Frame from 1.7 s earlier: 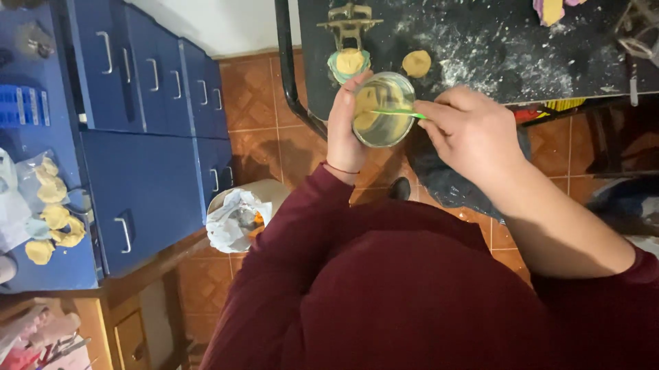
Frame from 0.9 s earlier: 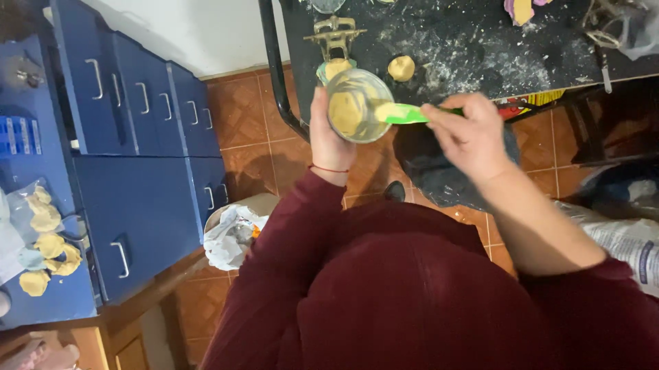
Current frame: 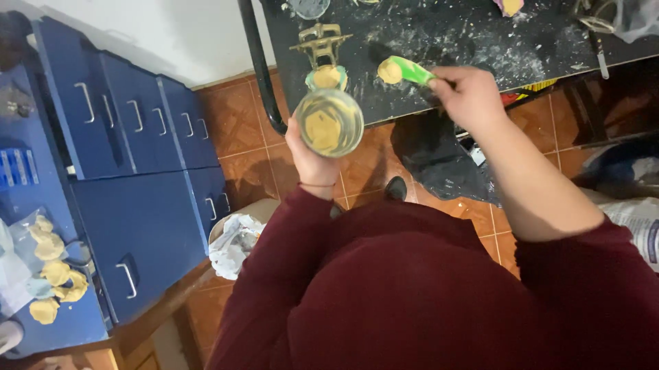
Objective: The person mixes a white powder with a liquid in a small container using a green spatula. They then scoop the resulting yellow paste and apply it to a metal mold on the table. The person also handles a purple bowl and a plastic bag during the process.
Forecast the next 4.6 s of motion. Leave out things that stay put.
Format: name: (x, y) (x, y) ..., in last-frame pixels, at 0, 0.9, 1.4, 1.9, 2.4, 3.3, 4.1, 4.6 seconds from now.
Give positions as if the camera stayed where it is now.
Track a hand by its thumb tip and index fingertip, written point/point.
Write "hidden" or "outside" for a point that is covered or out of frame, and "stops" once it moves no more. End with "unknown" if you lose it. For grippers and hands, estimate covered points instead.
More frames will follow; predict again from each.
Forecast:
clear cup of yellow paste: (328, 122) (379, 125) (459, 119) (548, 65) (546, 52) (534, 48) stops
green spatula: (419, 75) (392, 122) (470, 131) (566, 58) (544, 42) stops
metal dental articulator: (599, 14) (599, 14) (599, 14) (599, 14) (599, 14) outside (391, 25) (387, 34)
left hand: (289, 119)/(310, 100) (334, 109)/(365, 94) (422, 94)/(452, 89) (510, 71)/(508, 59) (519, 73)/(508, 56) (567, 60)/(574, 6) (390, 9)/(385, 2) (382, 24)/(380, 17)
right hand: (432, 85)/(431, 78) (427, 135)/(410, 118) (509, 133)/(501, 136) (595, 79)/(590, 80) (657, 37)/(622, 59) outside/(651, 32) (395, 38)/(399, 16) (387, 46)/(385, 19)

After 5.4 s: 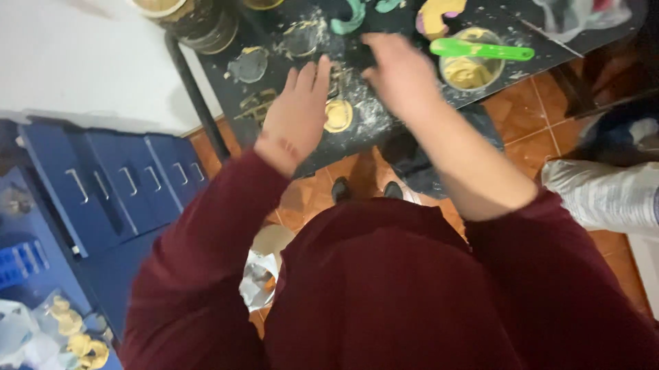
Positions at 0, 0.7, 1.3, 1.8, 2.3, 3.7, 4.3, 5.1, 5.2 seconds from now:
green spatula: (481, 50) (433, 82) (363, 123) (355, 133) (362, 117) (358, 135) (490, 60) (577, 54) (577, 54)
left hand: (322, 112)/(322, 57) (371, 212)/(378, 197) (327, 232)/(333, 220) (315, 238)/(319, 228) (317, 236)/(321, 227) (323, 232)/(328, 224) (345, 215)/(352, 206) (422, 193)/(429, 180) (423, 193)/(428, 180)
right hand: (367, 75)/(368, 40) (445, 110)/(447, 99) (370, 140)/(368, 122) (366, 154)/(364, 138) (381, 127)/(375, 115) (388, 137)/(381, 129) (505, 83)/(501, 57) outside outside

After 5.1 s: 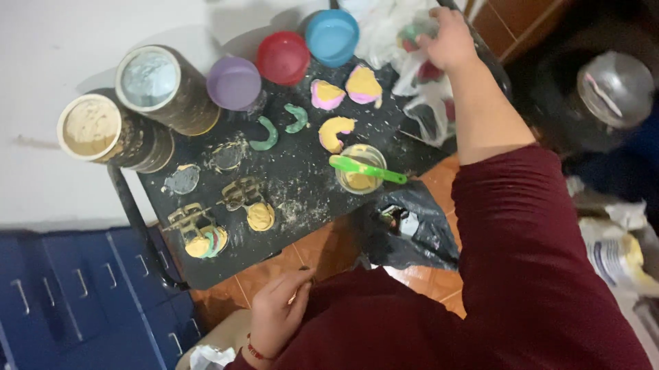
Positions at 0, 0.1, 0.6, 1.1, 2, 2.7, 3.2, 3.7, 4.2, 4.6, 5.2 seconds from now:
crumpled white plastic bag: (383, 31) (391, 26) (407, 3) (392, 58) (351, 212) (176, 174) (201, 180) (163, 195) (141, 201) stops
green and red dental model: (414, 37) (414, 37) (414, 37) (414, 37) (414, 37) (414, 37) (414, 37) (414, 37) (406, 41) (400, 46) (415, 27)
left hand: (308, 284)/(311, 271) (310, 283)/(312, 271) (320, 281)/(318, 269) (323, 263)/(324, 251) (370, 282)/(339, 208) (147, 198)/(148, 179) (173, 195)/(168, 186) (139, 237)/(134, 211) (190, 295)/(181, 273) (223, 290)/(218, 271) (244, 291)/(236, 269)
right hand: (422, 32)/(434, 9) (402, 42)/(415, 7) (387, 36)/(384, 27) unknown

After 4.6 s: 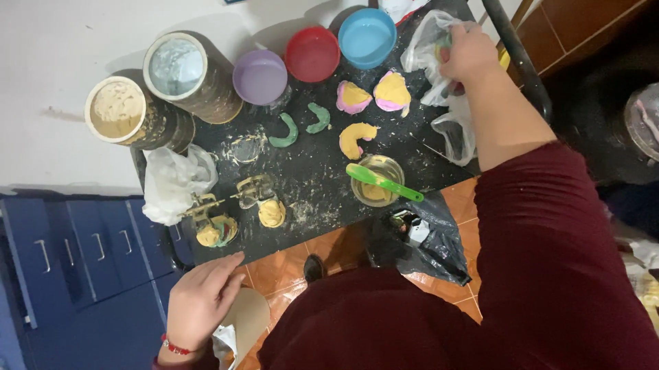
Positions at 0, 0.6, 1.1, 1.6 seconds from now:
green and red dental model: (447, 49) (479, 17) (275, 265) (200, 361)
left hand: (240, 275)/(238, 256) (262, 280)/(257, 256) (257, 314)/(226, 274) outside
right hand: (441, 62)/(456, 28) (459, 47)/(483, 1) (255, 337)/(242, 277) outside

